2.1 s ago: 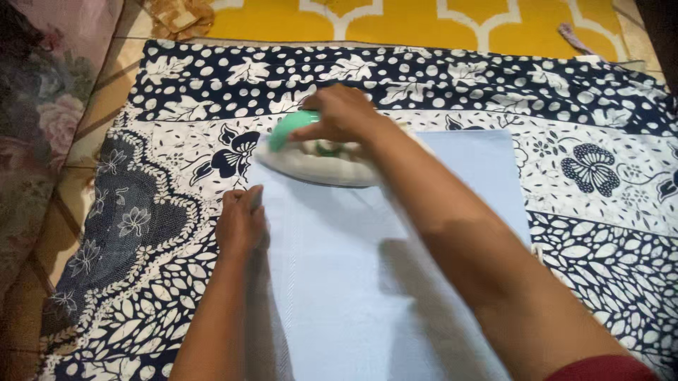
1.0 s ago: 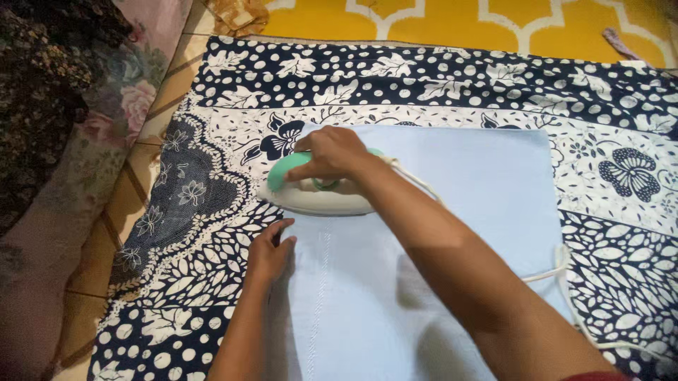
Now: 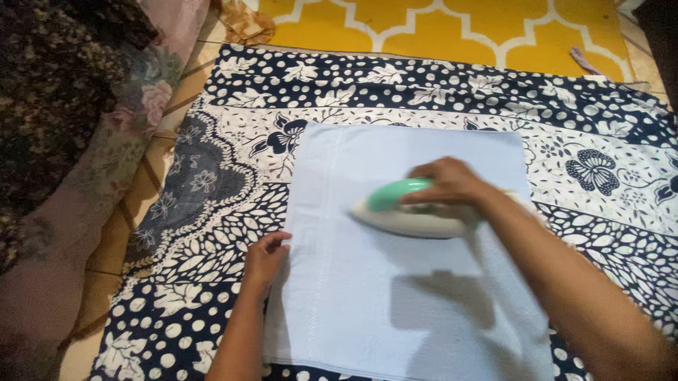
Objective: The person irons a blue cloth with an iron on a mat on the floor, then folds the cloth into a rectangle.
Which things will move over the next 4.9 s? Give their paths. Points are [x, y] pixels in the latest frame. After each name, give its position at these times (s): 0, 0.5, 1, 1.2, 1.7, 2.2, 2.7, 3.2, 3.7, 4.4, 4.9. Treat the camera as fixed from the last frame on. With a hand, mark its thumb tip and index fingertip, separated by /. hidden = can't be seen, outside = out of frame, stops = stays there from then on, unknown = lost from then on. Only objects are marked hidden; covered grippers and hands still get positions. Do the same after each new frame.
white and green iron: [415, 214] [369, 240] [524, 278] [432, 279] [339, 300] [530, 341] [331, 351] [435, 368] [587, 325] [615, 253] [615, 245]
left hand: [289, 248]/[291, 239] [284, 269]/[285, 258] [277, 300]/[279, 293] [274, 303]/[278, 297] [278, 323]/[280, 315] [273, 330]/[276, 322] [273, 319]/[266, 322] [273, 324]/[259, 319] [271, 332]/[261, 332] [279, 317]/[269, 322] [272, 318]/[270, 319]
right hand: [406, 205]/[408, 185] [349, 232]/[358, 211] [520, 265]/[525, 246] [426, 267]/[432, 244] [313, 292]/[327, 261] [525, 327]/[529, 302] [303, 346]/[320, 312] [414, 356]/[422, 326] [588, 296]/[603, 297] [599, 289]/[617, 287] [597, 276]/[616, 276]

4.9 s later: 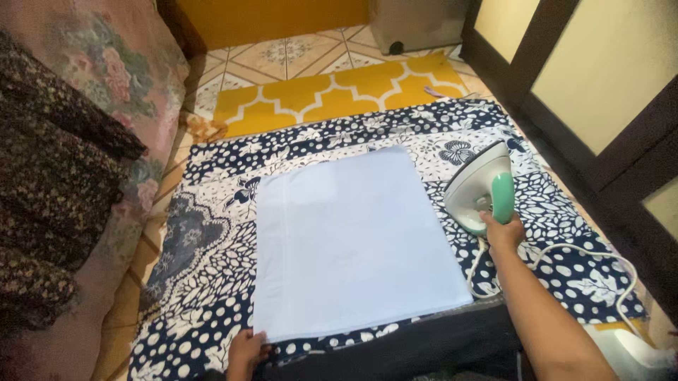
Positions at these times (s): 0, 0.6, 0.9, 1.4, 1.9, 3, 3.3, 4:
light blue cloth: [347, 241] [347, 241] [359, 239] [350, 232] [359, 269] [354, 240] [354, 239] [348, 235]
left hand: [266, 329]/[265, 333] [265, 333]/[262, 336] [266, 321]/[255, 307] [255, 326]/[260, 316] [228, 368]/[233, 349] [269, 277]/[259, 281] [268, 299]/[259, 294] [290, 276]/[274, 257]
right hand: [481, 214]/[495, 212] [474, 218]/[499, 212] [365, 319]/[370, 277] [474, 291]/[461, 285] [521, 300]/[507, 288] [436, 224]/[455, 218] [451, 246]/[461, 237] [391, 254]/[400, 227]

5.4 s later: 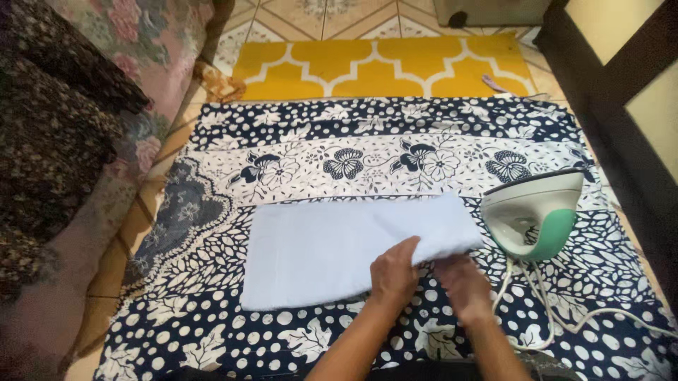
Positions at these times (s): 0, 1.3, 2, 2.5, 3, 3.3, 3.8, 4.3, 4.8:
light blue cloth: [355, 250] [358, 256] [353, 226] [354, 227] [350, 223] [350, 223] [355, 238] [354, 229] [352, 235]
left hand: [409, 260]/[416, 236] [310, 327]/[328, 317] [314, 279]/[306, 282] [313, 275]/[305, 275] [336, 277]/[329, 262] [316, 269]/[303, 248] [329, 322]/[326, 313] [308, 252]/[311, 256] [308, 269]/[298, 269]
right hand: [467, 257]/[454, 251] [418, 313]/[410, 302] [407, 251]/[417, 246] [405, 254]/[419, 241] [390, 253]/[411, 229] [401, 251]/[421, 235] [423, 304]/[420, 294] [399, 225]/[403, 231] [402, 250]/[413, 243]

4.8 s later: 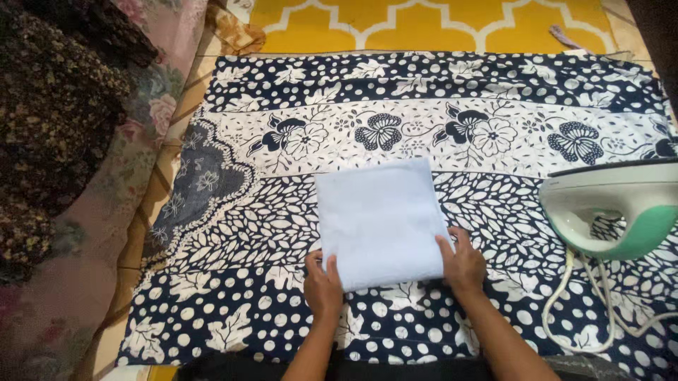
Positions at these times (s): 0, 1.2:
left hand: [333, 259]/[320, 257] [341, 202]/[328, 181]
right hand: [438, 241]/[451, 233] [408, 188]/[421, 163]

